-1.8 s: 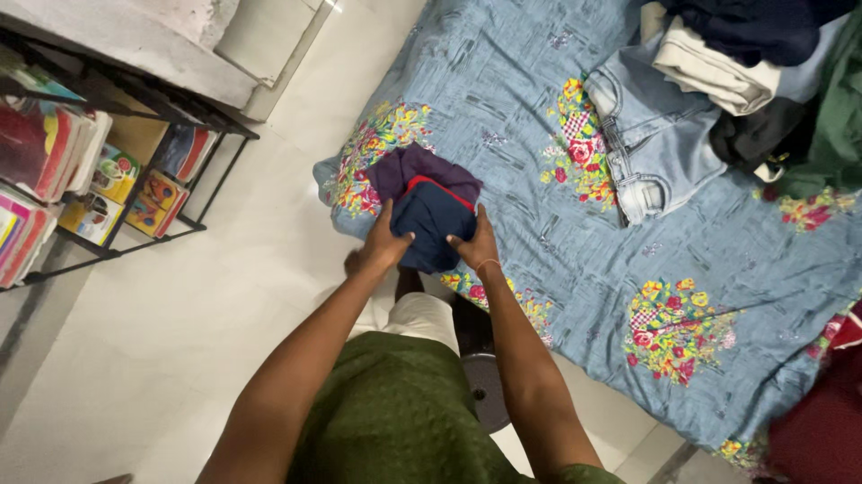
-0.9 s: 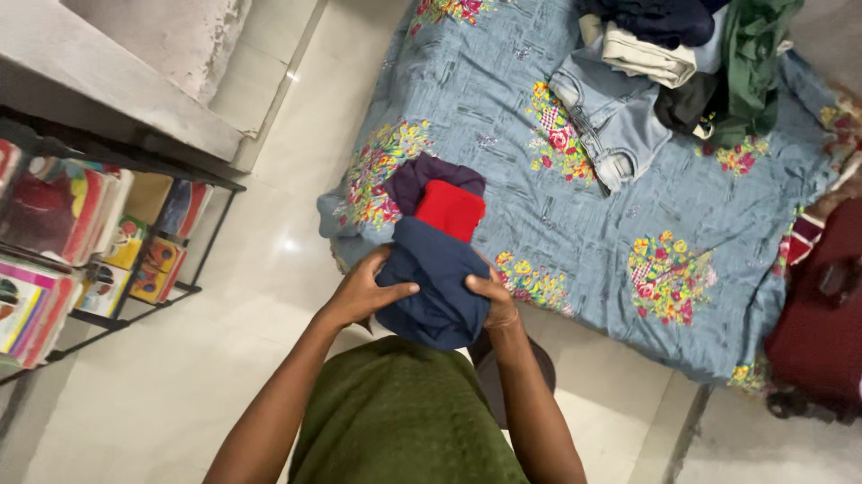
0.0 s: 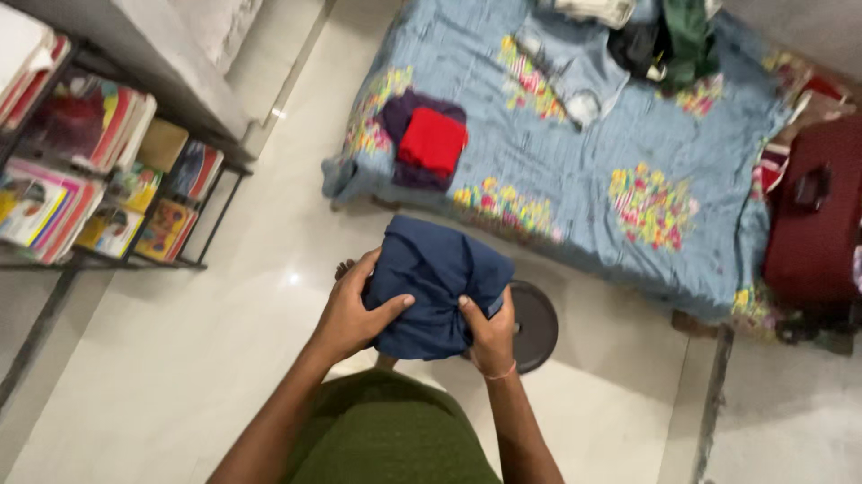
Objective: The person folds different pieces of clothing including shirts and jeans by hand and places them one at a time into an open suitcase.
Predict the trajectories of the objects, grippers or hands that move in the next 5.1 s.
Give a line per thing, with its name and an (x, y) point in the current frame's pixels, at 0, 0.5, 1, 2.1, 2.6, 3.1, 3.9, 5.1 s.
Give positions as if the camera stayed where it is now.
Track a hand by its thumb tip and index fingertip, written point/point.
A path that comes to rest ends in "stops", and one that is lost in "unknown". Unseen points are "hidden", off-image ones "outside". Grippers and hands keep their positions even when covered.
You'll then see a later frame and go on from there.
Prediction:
navy blue folded garment: (438, 289) (412, 473) outside outside outside outside outside outside
left hand: (411, 299)/(394, 249) (377, 458)/(358, 387) outside outside outside outside (843, 231)/(848, 202) outside
right hand: (462, 298)/(475, 266) (458, 451)/(486, 391) outside outside outside outside (844, 249)/outside outside

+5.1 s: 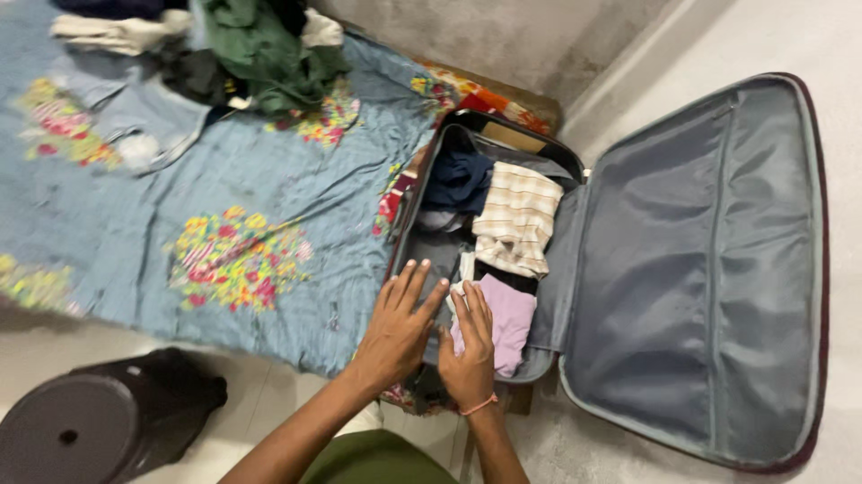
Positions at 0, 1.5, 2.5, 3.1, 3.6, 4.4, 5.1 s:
left hand: (428, 323)/(443, 279) outside outside outside outside outside outside
right hand: (444, 327)/(455, 290) outside outside outside outside outside outside

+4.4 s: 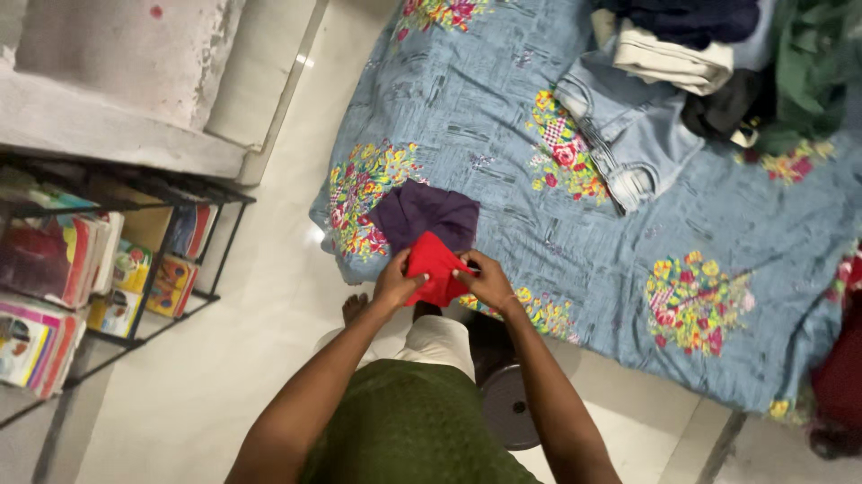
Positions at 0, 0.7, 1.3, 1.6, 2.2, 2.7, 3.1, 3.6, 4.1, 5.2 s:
red folded garment: (435, 269) (398, 472) outside outside outside outside outside outside outside outside
left hand: (428, 276)/(416, 249) outside/(387, 404) outside outside outside outside outside outside outside outside
right hand: (455, 272)/(463, 266) (440, 466)/(457, 456) outside outside outside outside outside outside outside outside

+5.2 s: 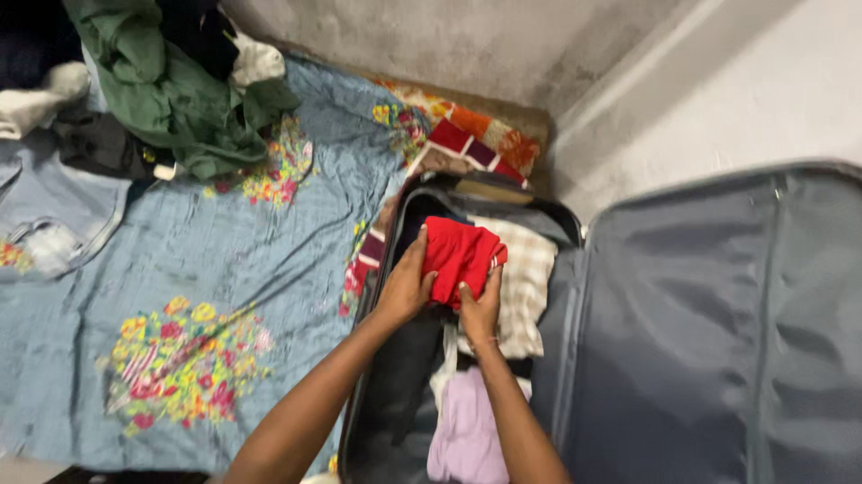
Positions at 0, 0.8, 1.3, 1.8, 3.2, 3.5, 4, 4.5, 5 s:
red folded garment: (461, 261) (442, 222) stops
left hand: (434, 271)/(420, 224) (438, 367)/(431, 321) outside outside unknown
right hand: (460, 282)/(496, 257) (439, 358)/(468, 321) outside outside outside outside outside outside outside

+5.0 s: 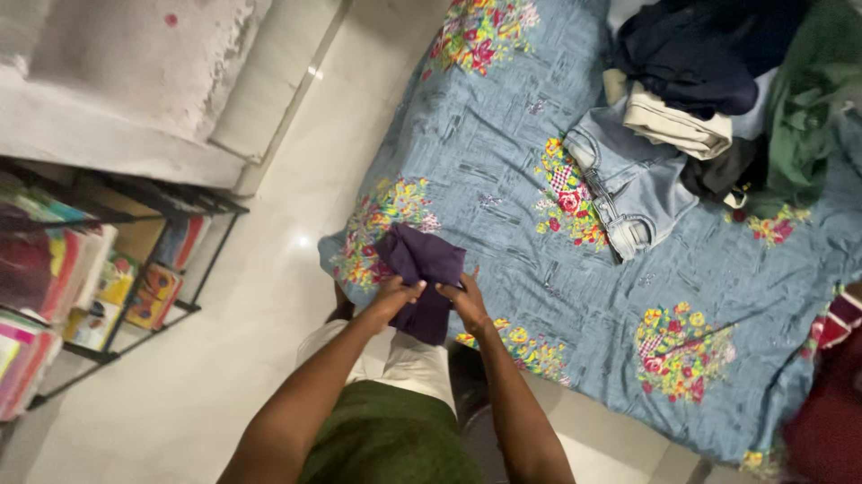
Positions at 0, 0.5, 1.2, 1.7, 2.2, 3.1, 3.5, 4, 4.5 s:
dark purple folded garment: (423, 278) (425, 377) outside outside outside outside outside outside outside
left hand: (425, 282)/(419, 285) (387, 303)/(415, 302) (379, 483)/(414, 449) outside outside outside outside outside outside
right hand: (439, 285)/(440, 276) (479, 401)/(474, 352) outside outside outside outside outside outside outside

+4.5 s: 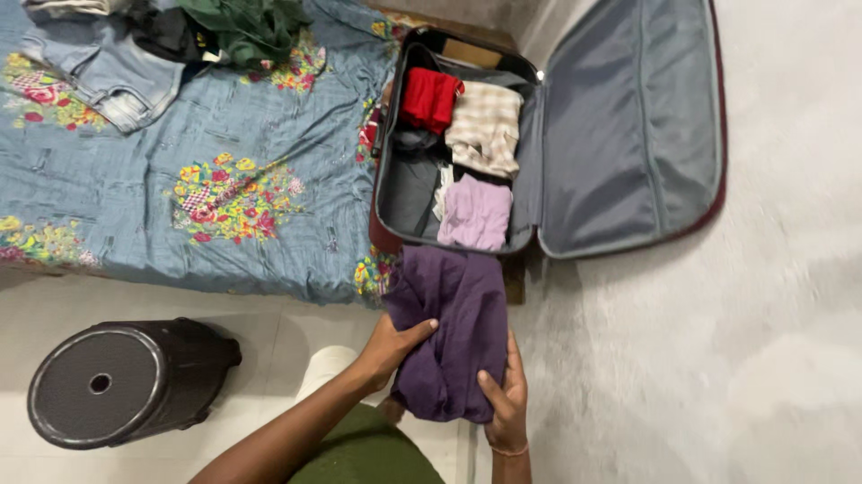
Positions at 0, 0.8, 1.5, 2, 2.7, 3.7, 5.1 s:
dark purple folded garment: (448, 332) (424, 182) (414, 190) (409, 164) (409, 164) (409, 164) hidden
left hand: (433, 322)/(430, 300) (414, 187)/(409, 181) (406, 198)/(381, 187) (426, 204)/(422, 177) (331, 340)/(319, 306) outside outside
right hand: (480, 370)/(496, 322) (433, 210)/(453, 188) (417, 223)/(431, 202) (429, 227)/(437, 193) (346, 332)/(329, 304) outside outside

